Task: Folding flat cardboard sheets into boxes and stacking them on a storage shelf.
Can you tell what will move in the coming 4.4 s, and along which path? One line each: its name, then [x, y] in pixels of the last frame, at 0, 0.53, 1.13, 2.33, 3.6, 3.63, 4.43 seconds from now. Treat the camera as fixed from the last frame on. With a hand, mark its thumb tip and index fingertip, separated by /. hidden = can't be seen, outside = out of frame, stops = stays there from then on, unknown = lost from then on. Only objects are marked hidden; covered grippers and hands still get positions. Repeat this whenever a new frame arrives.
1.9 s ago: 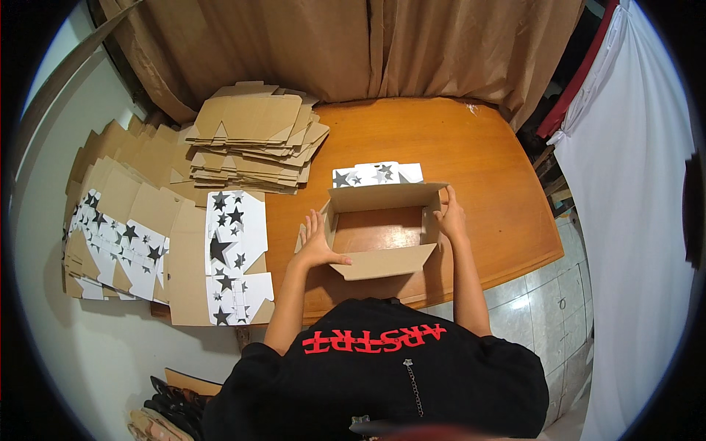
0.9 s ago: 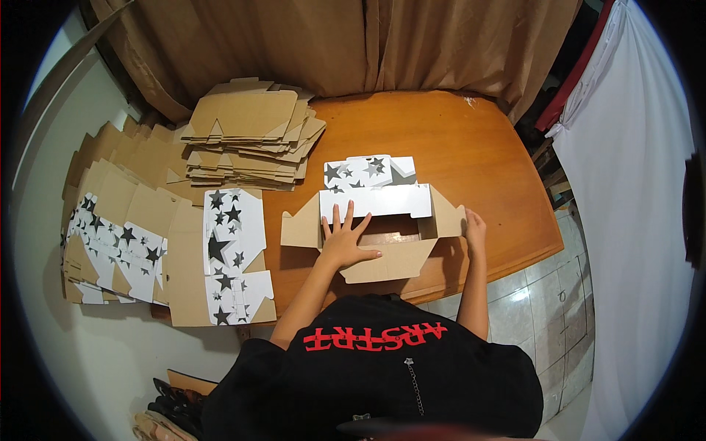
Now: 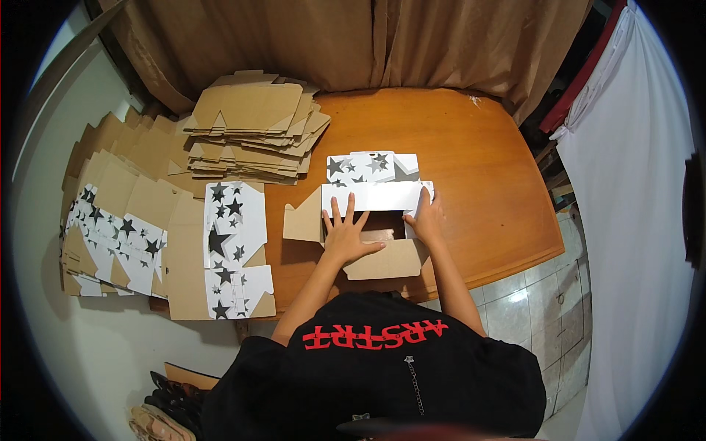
white cardboard box with black stars: [378, 216] [378, 215] [372, 210] [376, 209] [376, 209] [376, 209] [371, 185]
right hand: [407, 217]/[427, 190] [403, 214]/[429, 189] [400, 204]/[428, 184] [397, 204]/[426, 183] [397, 212]/[421, 184] [396, 212]/[417, 182] [361, 179]/[384, 154]

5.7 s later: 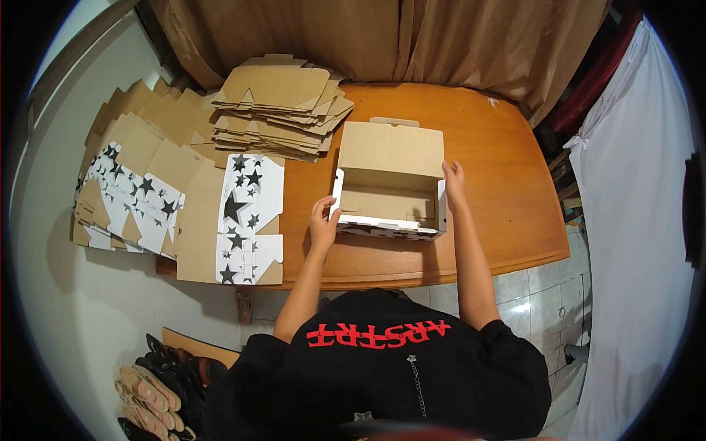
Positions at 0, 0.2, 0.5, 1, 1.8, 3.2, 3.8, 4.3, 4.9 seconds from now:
left hand: [339, 210]/[337, 201] [341, 210]/[339, 202] [340, 213]/[340, 208] [385, 245]/[378, 229] [373, 250]/[381, 234] [384, 228]/[381, 216] stops
right hand: [445, 163]/[454, 162] [461, 155]/[453, 156] [469, 179]/[462, 166] [426, 225]/[431, 216] [417, 227]/[423, 217] [393, 226]/[395, 220] [393, 231]/[393, 215] [393, 225]/[391, 215] [393, 221]/[399, 211]

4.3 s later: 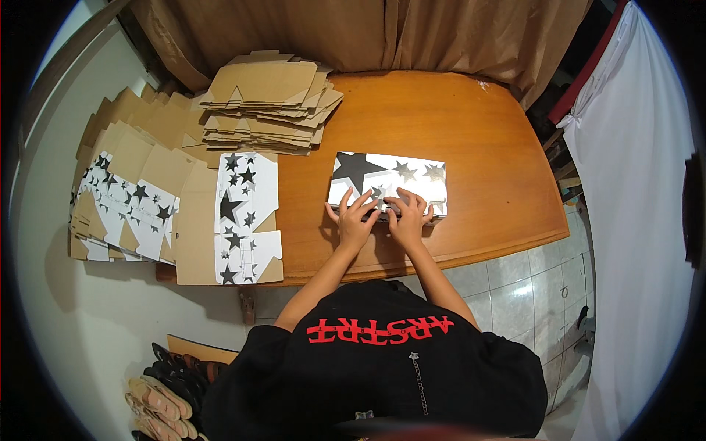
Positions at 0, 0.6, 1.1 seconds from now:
white cardboard box with black stars: [388, 186] [386, 186] [372, 190]
left hand: [380, 214]/[377, 205] [377, 214]/[375, 206] [348, 203]/[341, 197]
right hand: [390, 213]/[386, 203] [389, 209]/[394, 198] [413, 201]/[423, 184]

